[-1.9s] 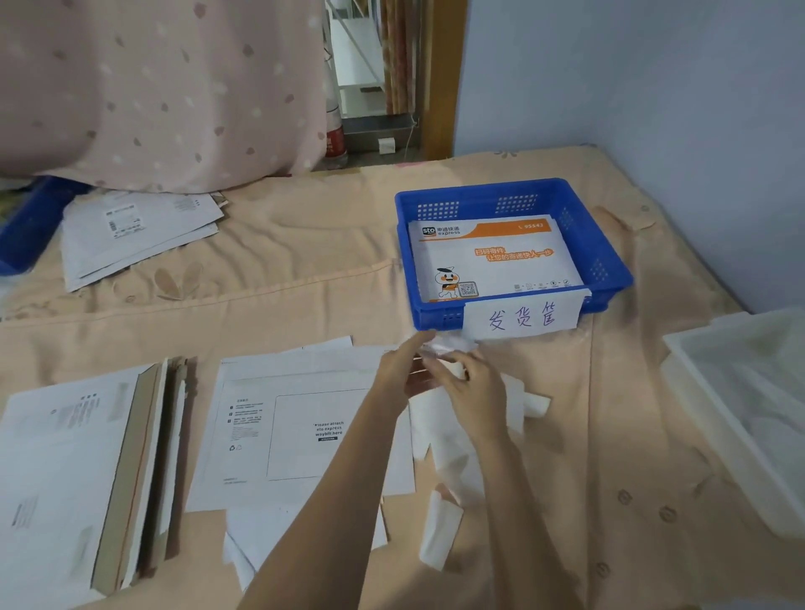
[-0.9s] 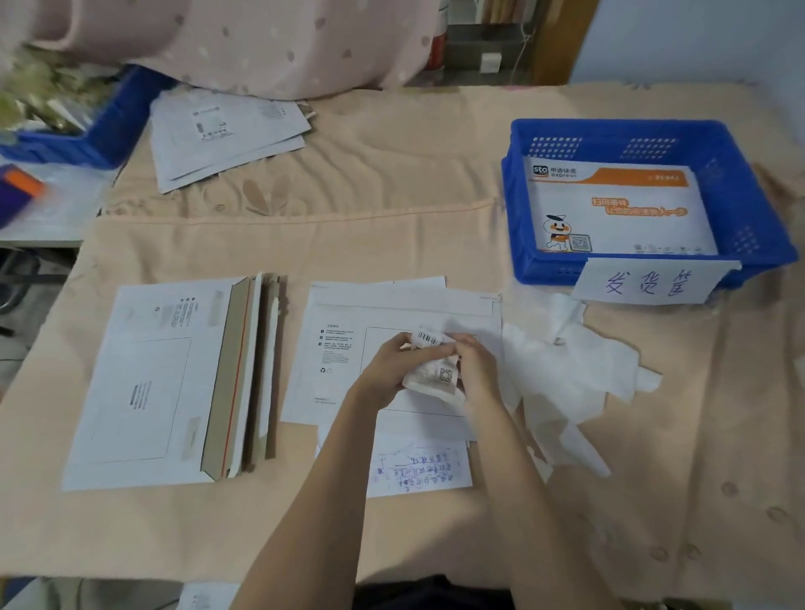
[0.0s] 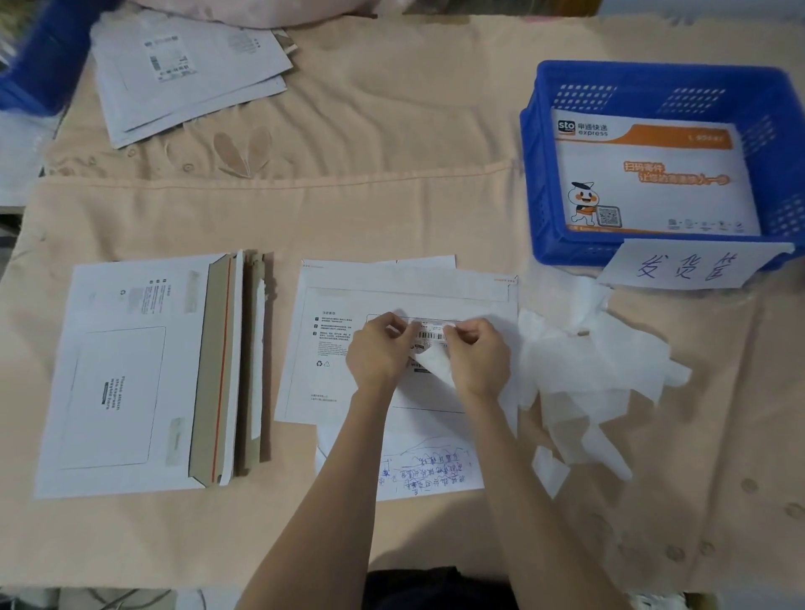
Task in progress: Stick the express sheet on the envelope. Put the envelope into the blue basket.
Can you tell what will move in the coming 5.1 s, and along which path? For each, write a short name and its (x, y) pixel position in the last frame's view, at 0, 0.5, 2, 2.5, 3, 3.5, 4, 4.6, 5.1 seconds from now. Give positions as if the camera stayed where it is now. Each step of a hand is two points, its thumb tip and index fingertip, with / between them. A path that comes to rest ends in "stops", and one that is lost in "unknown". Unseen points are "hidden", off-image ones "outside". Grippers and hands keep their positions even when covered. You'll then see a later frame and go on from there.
express label sticker: (430, 346) (431, 345) (426, 358) (425, 363) (435, 369) (424, 369) (425, 358) hidden hidden
white and orange STO envelope: (398, 352) (398, 352) (398, 352) (398, 352) (398, 352) (391, 353) (385, 357) (479, 270) (457, 323)
left hand: (417, 318)/(408, 338) (415, 314)/(406, 329) (417, 383)/(391, 355) (410, 405)/(388, 351) (431, 360)/(419, 329) (499, 359)/(477, 336) (511, 315)/(490, 326) (481, 154)/(486, 206) (381, 300)/(370, 293)
right hand: (452, 325)/(456, 327) (452, 327)/(458, 330) (434, 396)/(462, 361) (424, 414)/(456, 363) (499, 373)/(506, 348) (517, 368)/(513, 354) (511, 348)/(490, 327) (506, 309)/(470, 342) (562, 330)/(588, 331)

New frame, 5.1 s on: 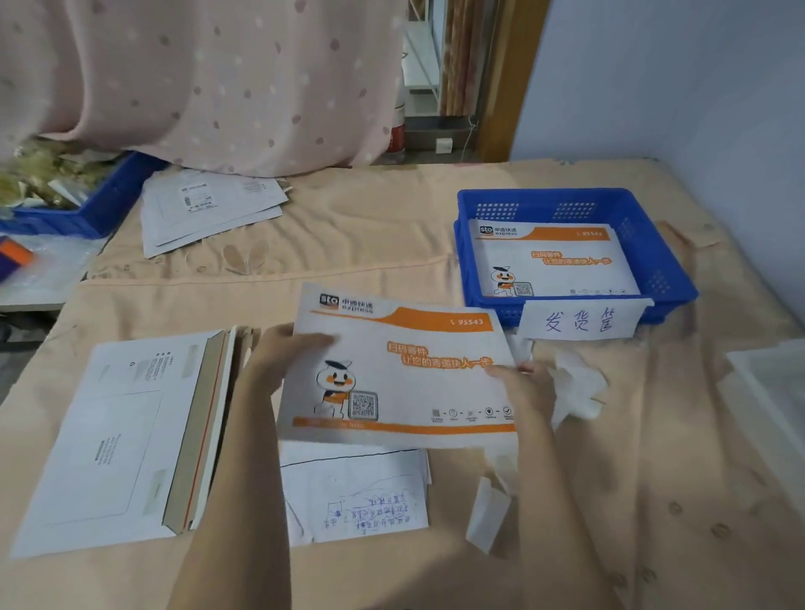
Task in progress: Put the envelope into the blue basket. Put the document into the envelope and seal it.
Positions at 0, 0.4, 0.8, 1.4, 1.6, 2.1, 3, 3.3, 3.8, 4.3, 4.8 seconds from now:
white and orange STO envelope: (400, 367) (456, 367) (555, 258) (553, 259) (545, 268) (542, 256) stops
white envelope with brown-lined flap: (123, 438) (123, 438) (123, 438) (123, 438) (123, 438) (123, 438) (123, 438) (175, 427) (191, 426) (196, 429) (208, 416)
left hand: (334, 342)/(327, 340) (382, 338)/(377, 338) (496, 240)/(458, 220) (507, 249)/(482, 212) (500, 265)/(484, 238) (488, 222)/(485, 220) (173, 439)/(155, 424) (176, 465)/(153, 439) (180, 429)/(142, 402) (167, 413)/(156, 398) (166, 398)/(159, 386)
right hand: (482, 368)/(506, 370) (542, 365)/(555, 360) (642, 250)/(658, 256) (601, 265)/(632, 258) (602, 278)/(632, 269) (573, 229)/(576, 222) (245, 410)/(251, 394) (199, 460)/(204, 464) (188, 453)/(195, 431) (190, 419)/(194, 416) (192, 406)/(191, 402)

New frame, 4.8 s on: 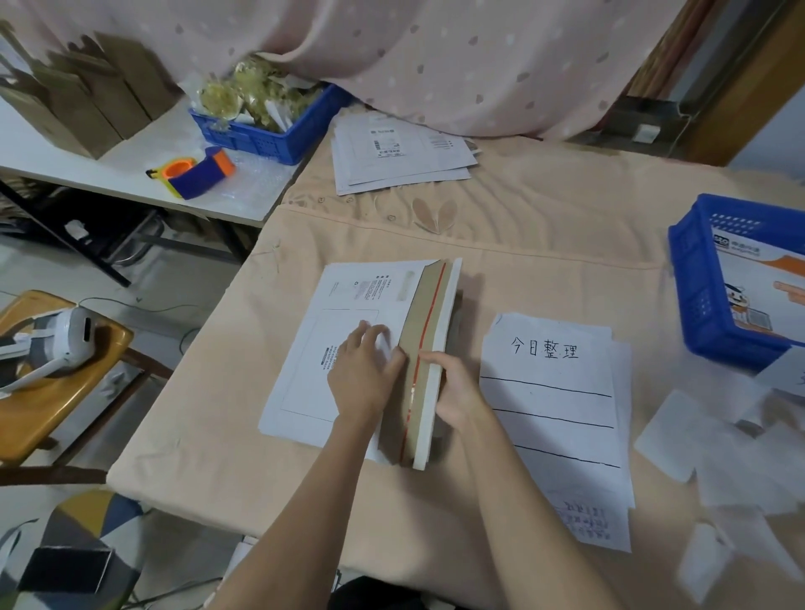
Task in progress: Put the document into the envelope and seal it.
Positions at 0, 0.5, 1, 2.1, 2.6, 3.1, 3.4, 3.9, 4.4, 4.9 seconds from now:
white envelope with brown-lined flap: (358, 358) (360, 365) (373, 355) (388, 355) (386, 367) (383, 362) (372, 364) (379, 354) (427, 359) (423, 371)
left hand: (397, 345)/(385, 330) (417, 355)/(409, 314) (413, 328)/(419, 289) (421, 331)/(436, 293) (421, 325)/(434, 293) (417, 319)/(435, 293) (415, 322)/(424, 285) (401, 331)/(418, 292) (460, 350)/(491, 309) (478, 359)/(503, 327)
right hand: (415, 359)/(405, 352) (429, 355)/(428, 335) (444, 344)/(444, 325) (432, 343)/(424, 340) (425, 331)/(427, 317) unknown

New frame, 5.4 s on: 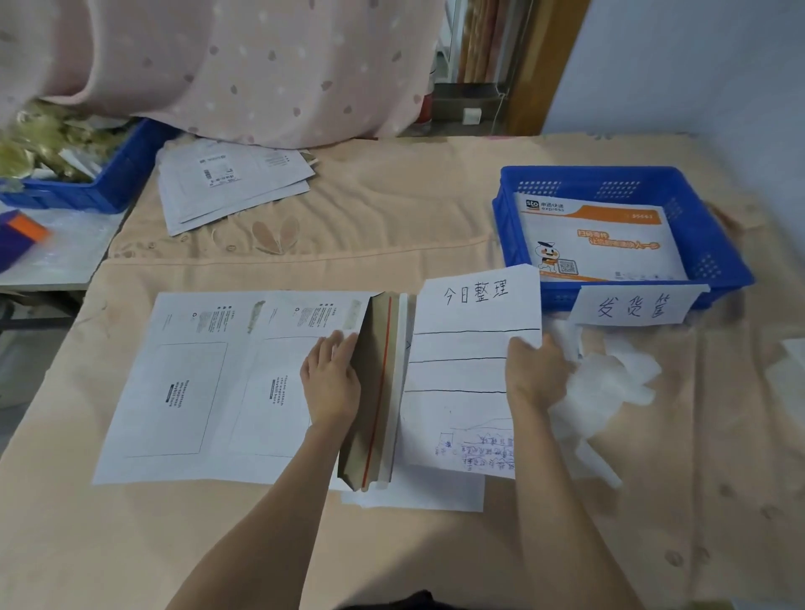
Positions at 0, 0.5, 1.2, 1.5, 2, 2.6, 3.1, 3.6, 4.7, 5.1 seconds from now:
white envelope with brown-lined flap: (311, 386) (309, 379) (319, 375) (328, 372) (343, 367) (349, 360) (354, 361) (360, 363) (371, 361) (400, 377)
handwritten document sheet: (470, 371) (438, 378) (413, 360) (406, 364) (407, 361) (404, 353) (404, 346) (406, 406) (420, 388) (461, 410)
left hand: (338, 365)/(352, 339) (346, 362)/(356, 330) (360, 341)/(361, 315) (360, 340)/(365, 309) (370, 333)/(377, 302) (372, 326)/(375, 293) (381, 323)/(385, 292) (389, 323)/(391, 294) (401, 326)/(398, 296) (440, 330)/(425, 304)
right hand: (529, 348)/(529, 339) (483, 344)/(480, 339) (441, 340)/(446, 331) (428, 346)/(431, 331) (403, 342)/(409, 318) (409, 353)/(413, 324) (412, 327)/(400, 330) (394, 335)/(386, 338) (419, 358)/(419, 359) (470, 352)/(473, 347)

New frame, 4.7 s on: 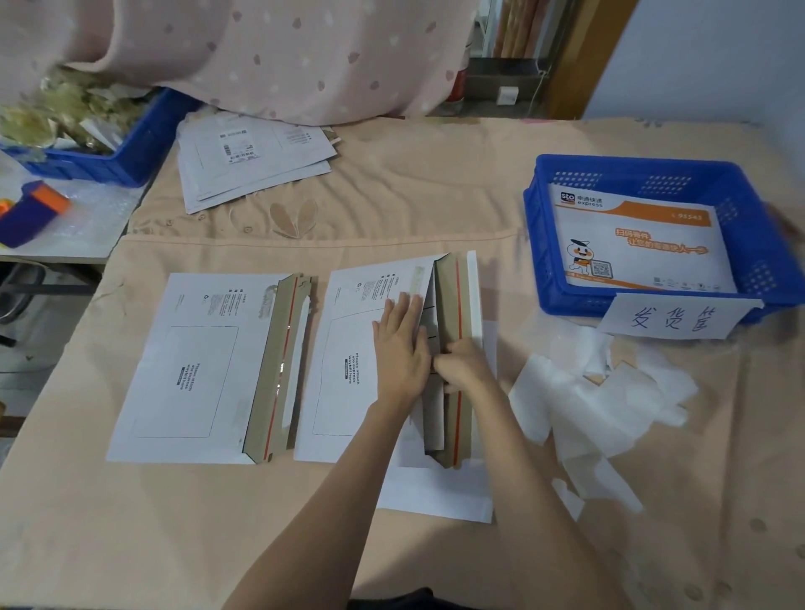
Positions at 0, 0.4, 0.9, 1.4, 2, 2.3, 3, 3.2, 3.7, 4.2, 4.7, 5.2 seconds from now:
white envelope with brown-lined flap: (384, 360) (415, 377) (428, 368) (434, 337) (433, 355) (437, 363) (436, 366) (434, 367) (430, 373) (428, 375) (429, 378) (429, 395)
handwritten document sheet: (433, 390) (474, 418) (477, 345) (454, 324) (428, 299) (428, 311) (428, 318) (429, 318) (420, 321) hidden hidden hidden
left hand: (417, 326)/(416, 294) (458, 333)/(445, 303) (415, 299)/(407, 266) (403, 259)/(391, 257) (363, 318)/(340, 325) (360, 334)/(316, 312) (400, 322)/(383, 309) (401, 329)/(391, 325) (400, 332)/(396, 316) (397, 321)/(390, 323) (391, 334)/(370, 317) (370, 374)/(354, 335)
right hand: (434, 360)/(434, 360) (488, 356)/(492, 350) (502, 329)/(495, 315) (514, 314)/(543, 318) (513, 351)/(522, 362) (512, 372)/(547, 353) (453, 335)/(455, 311) (454, 334)/(460, 313) (443, 340)/(463, 333) (441, 346)/(474, 342) (442, 330)/(451, 299) (422, 340)/(404, 321)

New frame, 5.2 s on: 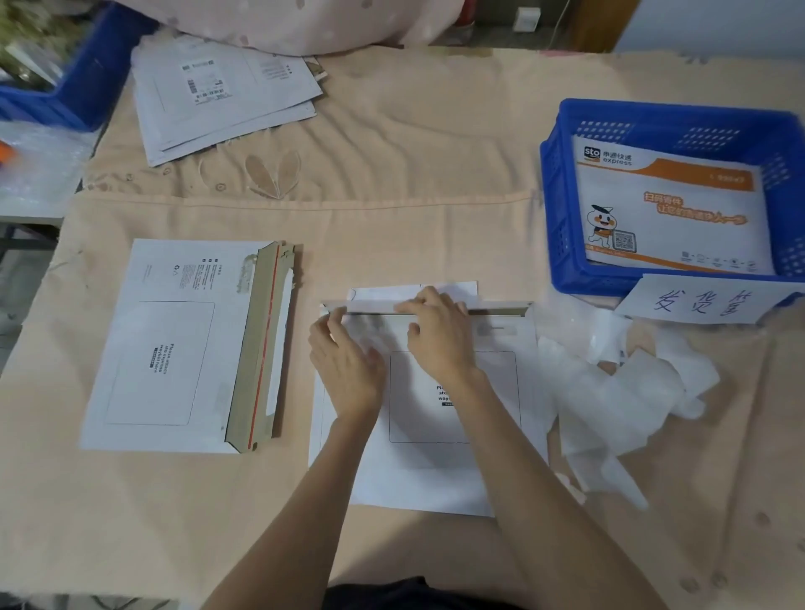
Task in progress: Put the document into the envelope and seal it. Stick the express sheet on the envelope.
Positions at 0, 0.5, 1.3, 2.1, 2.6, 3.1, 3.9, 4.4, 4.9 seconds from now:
white envelope with brown-lined flap: (425, 387) (427, 392) (432, 408) (455, 411) stops
express label sticker: (691, 407) (691, 407) (691, 407) (707, 397) (697, 400) (734, 403) (628, 374) (643, 362) (630, 359)
left hand: (361, 358)/(343, 316) (377, 360)/(355, 326) (478, 363)/(481, 322) (614, 362)/(623, 357) (655, 418)/(656, 397) (693, 376)/(691, 380) (610, 349)/(607, 354) (615, 358)/(617, 357) (611, 357)/(601, 351)
right hand: (419, 322)/(399, 300) (384, 368)/(373, 347) (497, 355)/(499, 320) (708, 401)/(718, 387) (720, 419)/(722, 412) (756, 428)/(775, 420) (665, 398)/(671, 367) (633, 362)/(626, 368) (640, 362)/(654, 364)

